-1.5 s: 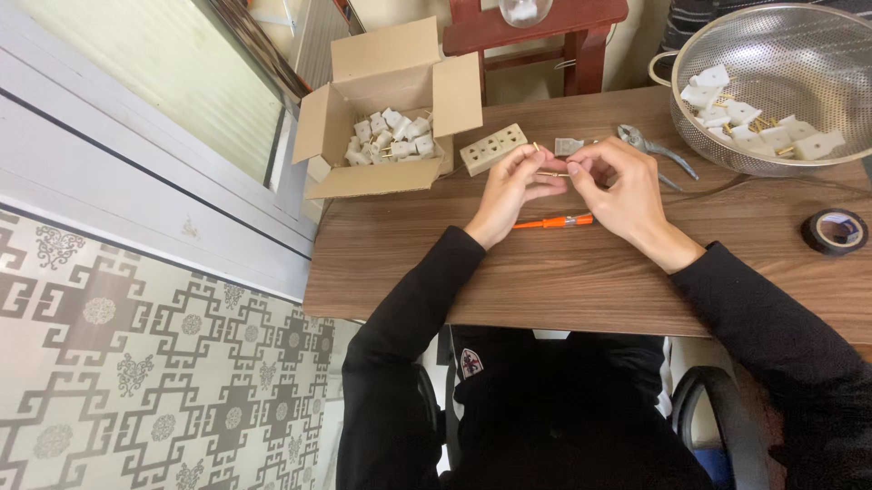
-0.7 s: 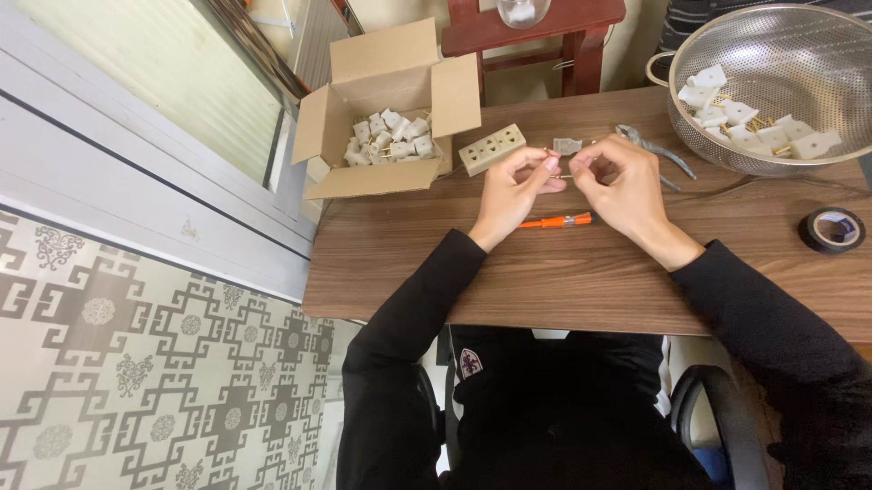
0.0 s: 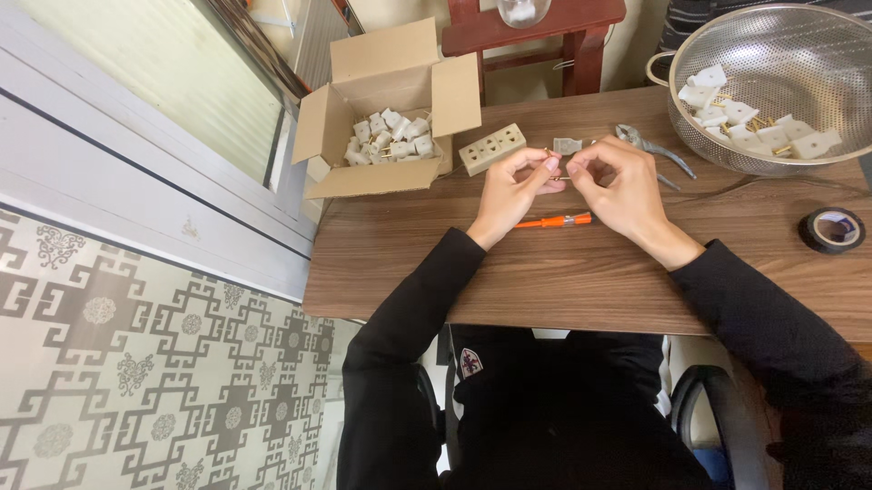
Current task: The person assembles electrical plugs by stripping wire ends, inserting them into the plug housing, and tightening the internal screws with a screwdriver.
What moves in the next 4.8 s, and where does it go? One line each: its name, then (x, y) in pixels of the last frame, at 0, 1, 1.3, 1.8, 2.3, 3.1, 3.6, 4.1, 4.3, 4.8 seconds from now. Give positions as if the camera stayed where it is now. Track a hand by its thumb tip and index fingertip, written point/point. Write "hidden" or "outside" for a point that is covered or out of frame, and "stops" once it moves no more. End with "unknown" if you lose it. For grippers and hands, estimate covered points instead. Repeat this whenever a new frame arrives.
thin brown electrical wire: (568, 177) (563, 167) (564, 170) (559, 175) (560, 176) (584, 179) (586, 179) (585, 176) (585, 177) (565, 169)
brass plug pin: (550, 152) (537, 144) (530, 139) (532, 143) (536, 144) (542, 151) (550, 156) (551, 155) (557, 161) (547, 151)
left hand: (554, 160)/(559, 154) (542, 152)/(546, 145) (534, 150)/(538, 137) (537, 150)/(540, 143) (541, 152)/(537, 137) (544, 157)/(555, 154) (549, 161)/(558, 153) (555, 165)/(560, 156) (556, 165)/(564, 157) (551, 156)/(557, 148)

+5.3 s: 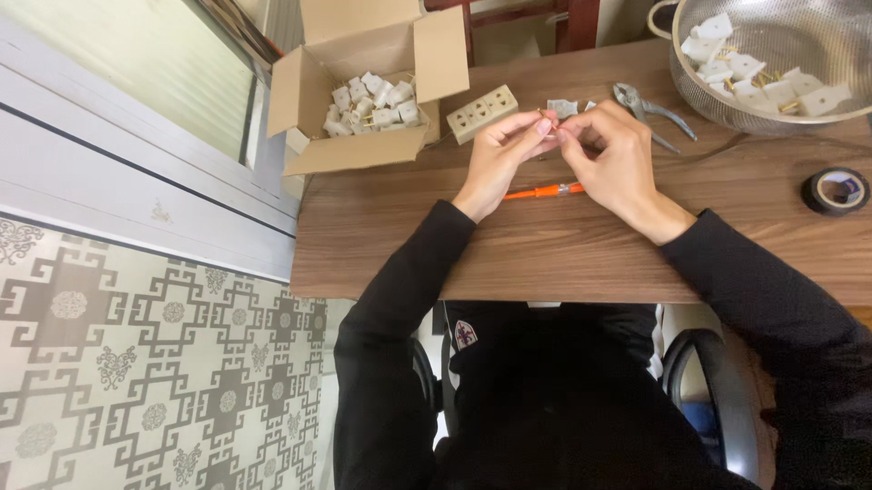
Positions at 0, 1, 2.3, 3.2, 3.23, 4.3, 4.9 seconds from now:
brass plug pin: (544, 116) (544, 116) (545, 118) (523, 101) (521, 100) (512, 98) (529, 111)
left hand: (550, 120)/(554, 108) (545, 126)/(559, 120) (553, 128)/(557, 117) (533, 112)/(546, 109) (530, 111)/(543, 108) (521, 106)/(527, 100) (535, 116)/(540, 110)
right hand: (560, 132)/(563, 132) (564, 127)/(567, 137) (562, 134)/(562, 135) (587, 100)/(584, 106) (594, 101)/(592, 111) (596, 158)/(599, 156) (569, 131)/(568, 122)

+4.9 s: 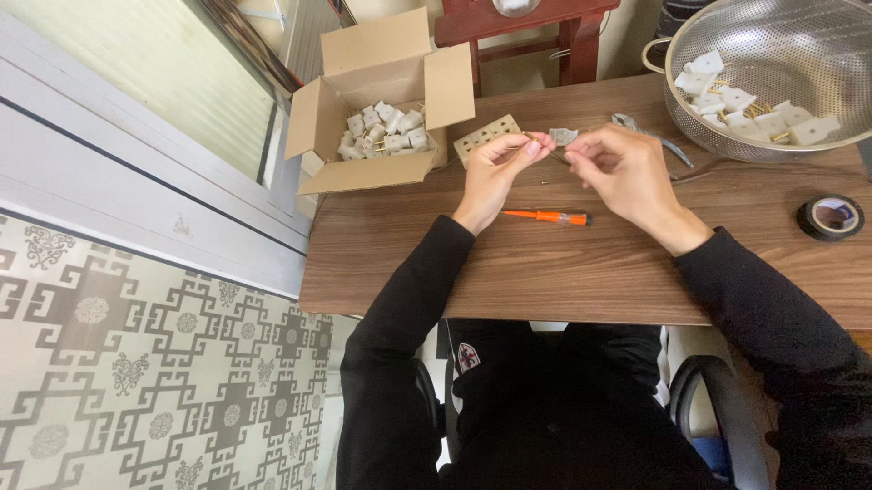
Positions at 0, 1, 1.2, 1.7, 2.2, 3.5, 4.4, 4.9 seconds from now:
thin brown electrical wire: (560, 159) hidden hidden hidden hidden hidden (566, 179) hidden
brass plug pin: (533, 139) (550, 151) stops
left hand: (539, 143)/(543, 138) (560, 157)/(562, 149) stops

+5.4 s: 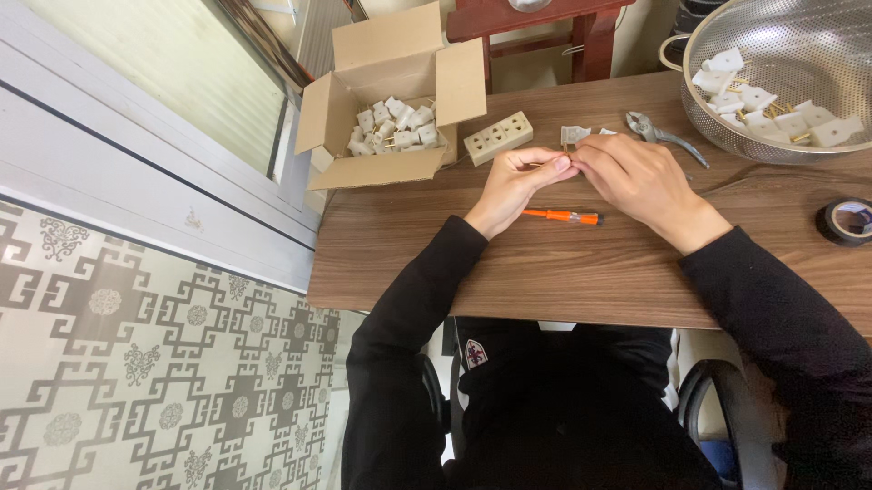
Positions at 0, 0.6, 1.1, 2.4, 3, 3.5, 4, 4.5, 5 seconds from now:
orange screwdriver: (559, 215) (559, 215) (559, 215) (572, 172) (623, 138) (620, 142) (622, 135) stops
thin brown electrical wire: hidden hidden hidden (568, 158) (588, 165) (588, 166) (584, 166) stops
brass plug pin: (565, 150) (565, 150) (565, 148) (547, 131) stops
left hand: (569, 160)/(574, 154) (566, 159)/(573, 153) (568, 158)/(573, 151) (549, 142)/(556, 134) (545, 144)/(559, 138) (547, 143)/(561, 137) (554, 142)/(558, 139) (549, 146)/(560, 137) (546, 144)/(553, 136)
right hand: (584, 159)/(578, 153) (581, 159)/(576, 155) (584, 155)/(578, 155) (587, 186)/(586, 176) (629, 134)/(631, 135) (623, 139)/(628, 139) (615, 138)/(631, 125) (635, 125)/(631, 118) (629, 139)/(643, 122)

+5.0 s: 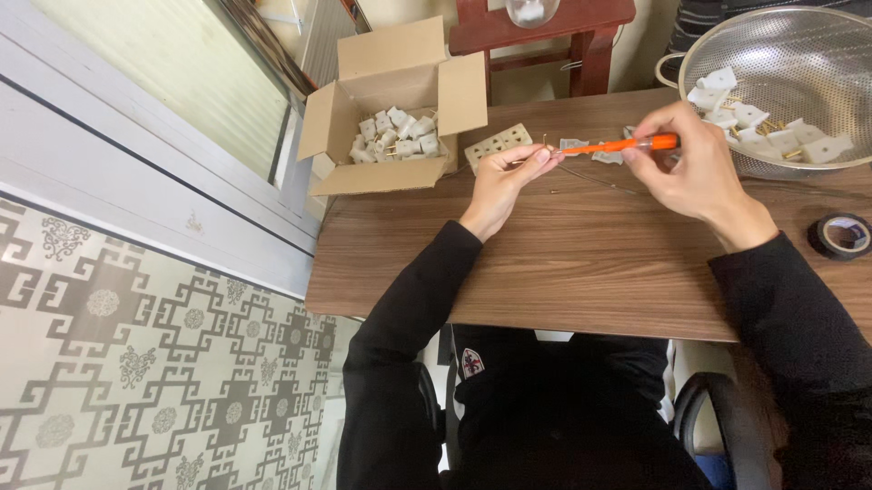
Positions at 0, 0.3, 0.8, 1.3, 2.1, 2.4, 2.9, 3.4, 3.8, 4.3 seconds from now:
orange screwdriver: (620, 146) (615, 149) (615, 144) (613, 149) (617, 140) (609, 145) (610, 150) (575, 219) (545, 232) (553, 235)
brass plug pin: (545, 142) (542, 138) (539, 138) (539, 138) (541, 138) (539, 138) (540, 138) (537, 131) (539, 134) (576, 162)
left hand: (547, 156)/(554, 148) (545, 154)/(554, 145) (541, 153)/(548, 146) (541, 152)/(550, 146) (544, 154)/(552, 146) (541, 154)/(548, 145) (544, 156)/(550, 144) (541, 146)/(547, 140) (544, 148)/(547, 140) (572, 173)/(575, 156)
right hand: (628, 152)/(641, 136) (623, 151)/(627, 139) (619, 151)/(632, 139) (627, 138)/(639, 151) (627, 145)/(642, 130) (619, 147)/(623, 138) (612, 156)/(618, 143) (574, 232)/(573, 217) (543, 248)/(550, 211) (578, 172)/(577, 172)

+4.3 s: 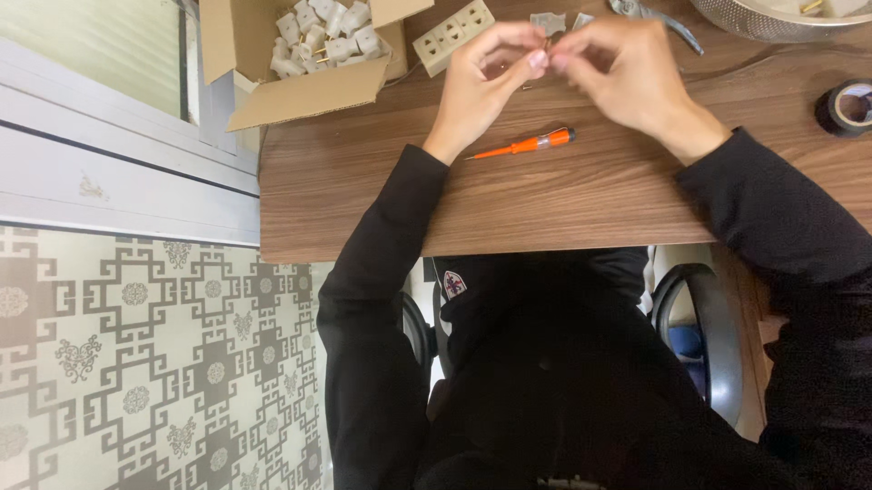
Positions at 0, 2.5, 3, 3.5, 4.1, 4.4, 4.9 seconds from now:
orange screwdriver: (525, 144) (376, 114) stops
left hand: (544, 60)/(546, 36) (468, 144)/(468, 107) (489, 222)/(472, 163) (309, 188)/(303, 164) (373, 164)/(360, 128) (402, 266)/(390, 214) (435, 221)/(453, 215)

